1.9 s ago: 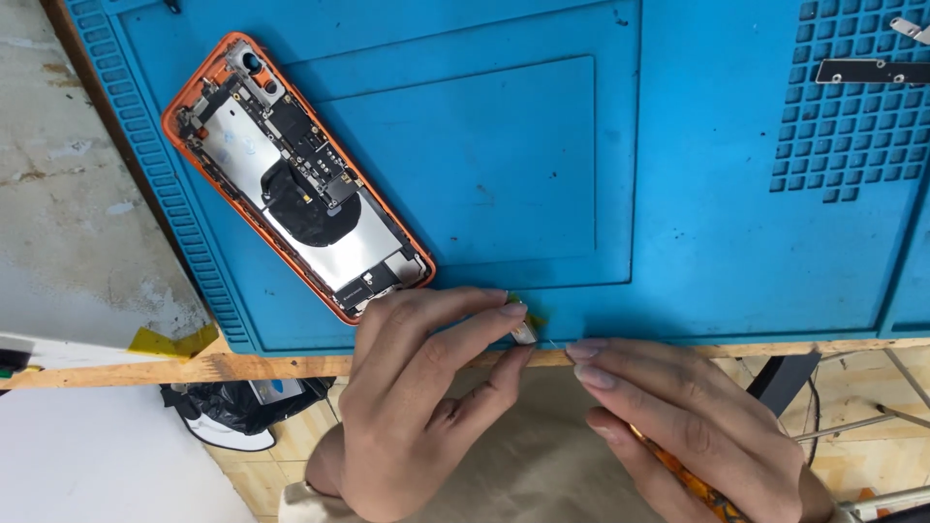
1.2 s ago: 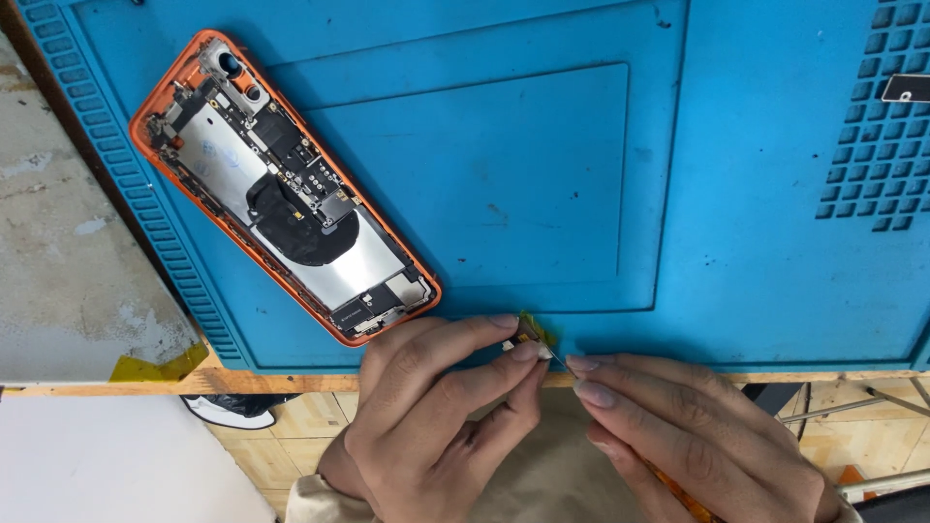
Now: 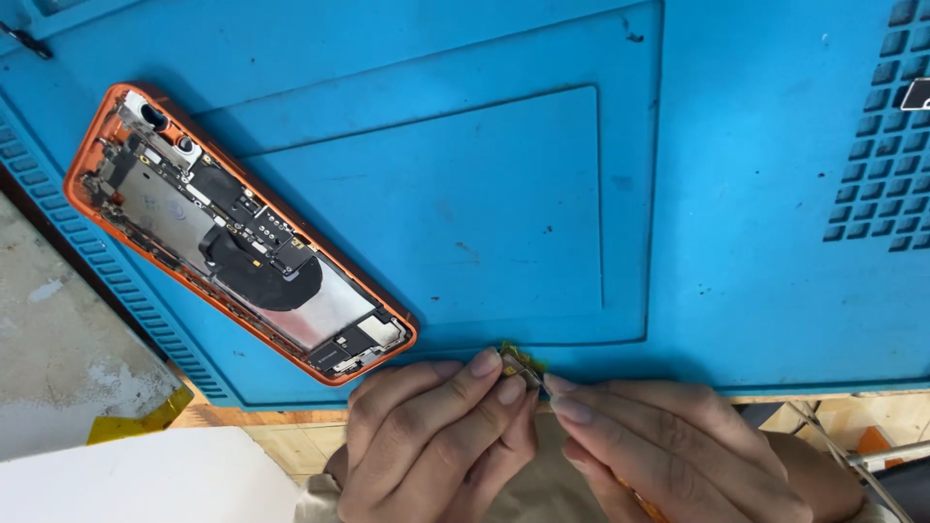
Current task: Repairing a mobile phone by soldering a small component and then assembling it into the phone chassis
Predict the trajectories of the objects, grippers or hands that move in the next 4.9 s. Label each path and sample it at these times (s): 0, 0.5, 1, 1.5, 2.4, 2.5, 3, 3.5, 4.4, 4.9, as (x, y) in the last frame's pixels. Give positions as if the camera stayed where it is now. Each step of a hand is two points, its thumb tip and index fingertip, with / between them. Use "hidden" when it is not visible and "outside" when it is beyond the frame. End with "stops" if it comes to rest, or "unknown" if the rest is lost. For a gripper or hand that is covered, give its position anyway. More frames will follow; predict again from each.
orange and black handled precision knife: (651, 508) (708, 514) outside (780, 373) (788, 370) (786, 369) (790, 376) (787, 399) (770, 416) (775, 425)
left hand: (531, 374)/(515, 379) (529, 383)/(513, 388) (528, 380)/(512, 385) (538, 380)/(519, 383) (540, 390)/(512, 387) (540, 392)/(512, 385) (537, 394)/(506, 384) (527, 407)/(499, 391) stops
right hand: (567, 442)/(564, 402) (547, 431)/(547, 397) (569, 462)/(546, 416) (595, 388)/(568, 353) (602, 388)/(570, 365) (602, 385)/(569, 359) (604, 391)/(570, 364) (598, 409)/(568, 378) (572, 412)/(554, 375) (578, 427)/(557, 372)

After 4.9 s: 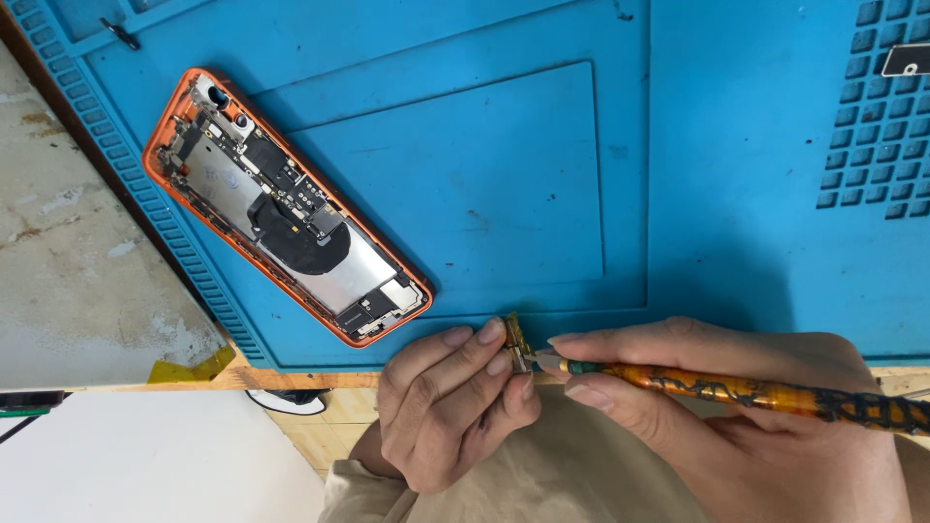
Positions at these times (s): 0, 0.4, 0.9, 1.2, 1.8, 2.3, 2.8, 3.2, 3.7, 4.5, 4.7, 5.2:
orange and black handled precision knife: (756, 394) (756, 398) (695, 486) (680, 492) (696, 483) (669, 501) outside outside (757, 460) (777, 413) stops
small component with yellow tape: (517, 334) (517, 334) (517, 335) (520, 338) (522, 338) (522, 328) (513, 335) (505, 347) (522, 340) (533, 332) (535, 336) (540, 344)
left hand: (526, 376)/(502, 362) (526, 376)/(502, 362) (527, 378)/(501, 364) (527, 379)/(500, 359) (534, 374)/(500, 356) (537, 347)/(506, 352) (511, 366)/(505, 360) (512, 379)/(496, 378) (538, 365)/(509, 374) (543, 366)/(515, 361) (545, 370)/(516, 366) (550, 371)/(520, 377)
right hand: (575, 394)/(558, 346) (570, 393)/(559, 347) (570, 460)/(556, 377) (582, 484)/(551, 397) (590, 456)/(568, 381) (581, 468)/(560, 386) (542, 426)/(524, 385) (523, 434)/(504, 403) (573, 401)/(561, 376) (588, 391)/(580, 356) (592, 389)/(584, 369) (587, 399)/(576, 366)

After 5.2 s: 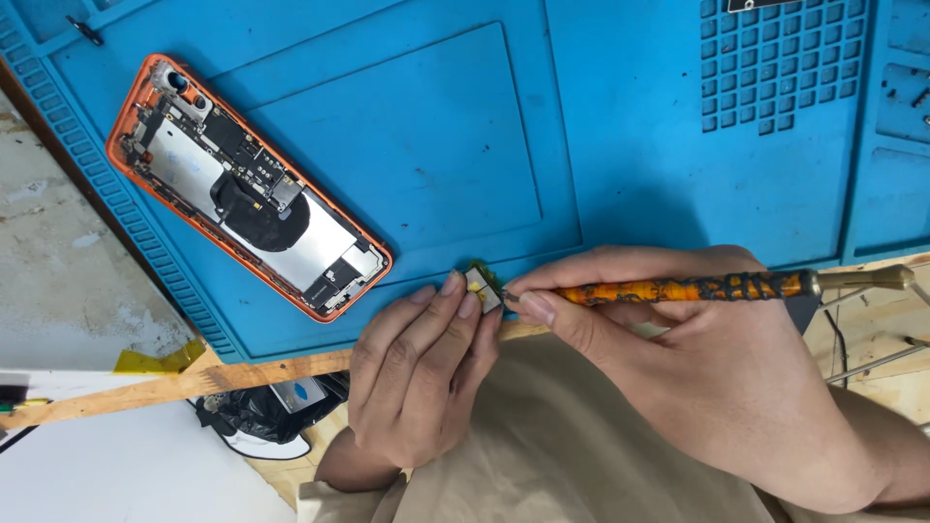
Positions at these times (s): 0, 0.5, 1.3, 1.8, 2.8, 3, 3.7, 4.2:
orange and black handled precision knife: (677, 289) (679, 270) (684, 263) (683, 262) (678, 369) (697, 390) (687, 346) (653, 382)
right hand: (527, 305)/(517, 284) (542, 294)/(530, 289) (539, 295)/(525, 286) (537, 300)/(527, 286) (531, 316)/(526, 302) (541, 313)/(531, 302) (537, 325)/(533, 290) (515, 317)/(504, 298)

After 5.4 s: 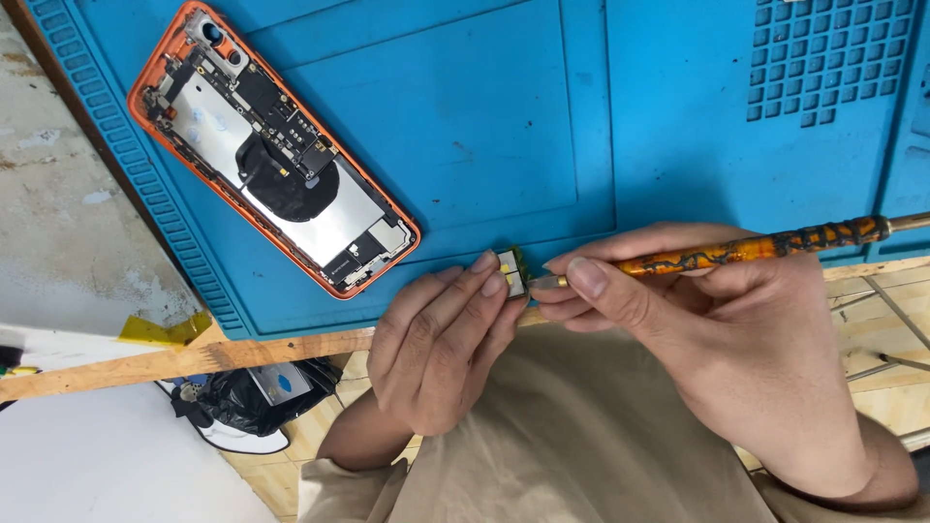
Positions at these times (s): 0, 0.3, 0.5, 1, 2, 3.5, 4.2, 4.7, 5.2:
orange and black handled precision knife: (727, 253) (730, 255) (727, 260) (721, 269) (715, 295) (730, 298) (717, 291) (706, 308) (811, 342)
small silver camera module: (510, 273) (510, 273) (508, 275) (502, 274) (496, 272) (504, 283) (508, 281) (501, 303) (491, 339)
small component with yellow tape: (522, 264) (520, 265) (519, 267) (514, 268) (509, 267) (521, 277) (520, 277) (507, 279) (499, 289)
left hand: (528, 289)/(494, 283) (523, 291)/(493, 282) (522, 290)/(489, 285) (516, 298)/(485, 306) (508, 296)/(483, 300) (504, 314)/(494, 314) (504, 309)/(496, 309) (495, 321)/(490, 287) (490, 360)/(495, 331)
right hand: (576, 272)/(559, 278) (578, 270)/(564, 272) (576, 271)/(560, 280) (572, 273)/(567, 260) (567, 274)/(565, 267) (560, 299)/(553, 291) (573, 289)/(561, 280) (564, 318)/(548, 289) (636, 332)/(591, 310)

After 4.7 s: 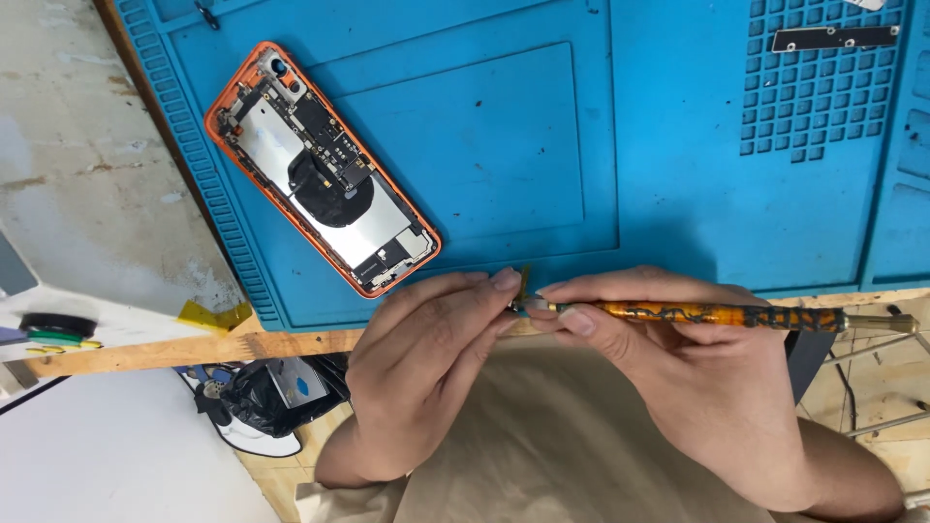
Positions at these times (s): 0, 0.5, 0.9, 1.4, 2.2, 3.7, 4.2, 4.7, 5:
orange and black handled precision knife: (700, 314) (785, 341) (717, 517) (644, 451) (917, 378) outside hidden hidden hidden
small silver camera module: (516, 301) (507, 310) (468, 372) (469, 417) (371, 374) hidden hidden outside outside
small component with yellow tape: (523, 285) (516, 294) (473, 349) (455, 419) (578, 303) (540, 259) stops
left hand: (510, 317)/(507, 285) (504, 348)/(510, 322) (434, 435)/(433, 387) (421, 475)/(430, 439) (329, 464)/(310, 431) unknown
right hand: (572, 317)/(560, 291) (632, 326)/(595, 308) outside outside (598, 372)/(749, 459) (825, 502)/outside unknown

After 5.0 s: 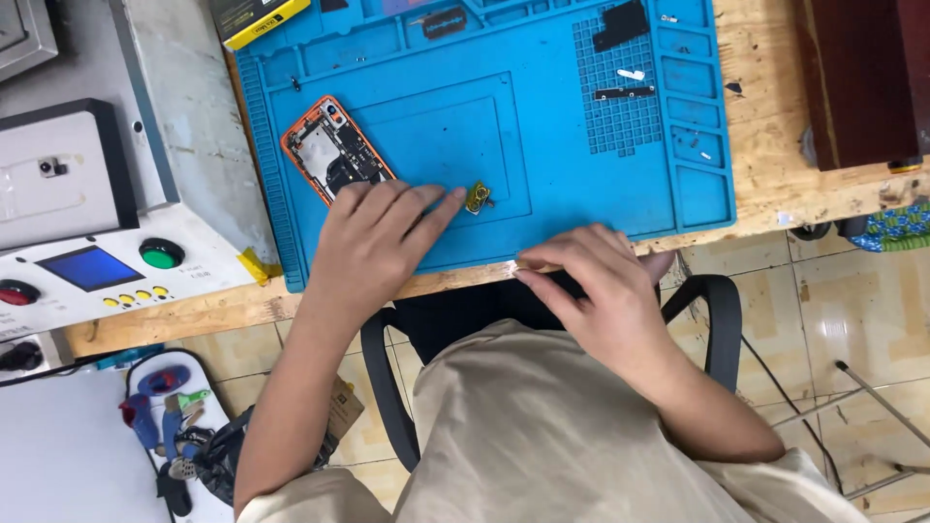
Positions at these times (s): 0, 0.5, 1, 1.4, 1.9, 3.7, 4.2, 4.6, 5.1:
small component with yellow tape: (478, 198) (478, 198) (478, 198) (506, 192) (502, 208) hidden (519, 217) hidden hidden
left hand: (432, 208)/(457, 190) (458, 200)/(469, 189) (468, 190)/(472, 184) (493, 196)/(486, 187) (490, 217)/(485, 214) (186, 493)/(195, 489) (254, 490)/(242, 513) (292, 356)/(323, 292) (386, 235)/(438, 197)
right hand: (520, 273)/(525, 261) (504, 245)/(506, 230) (499, 213)/(501, 193) (507, 207)/(516, 181) (514, 214)/(518, 196) unknown

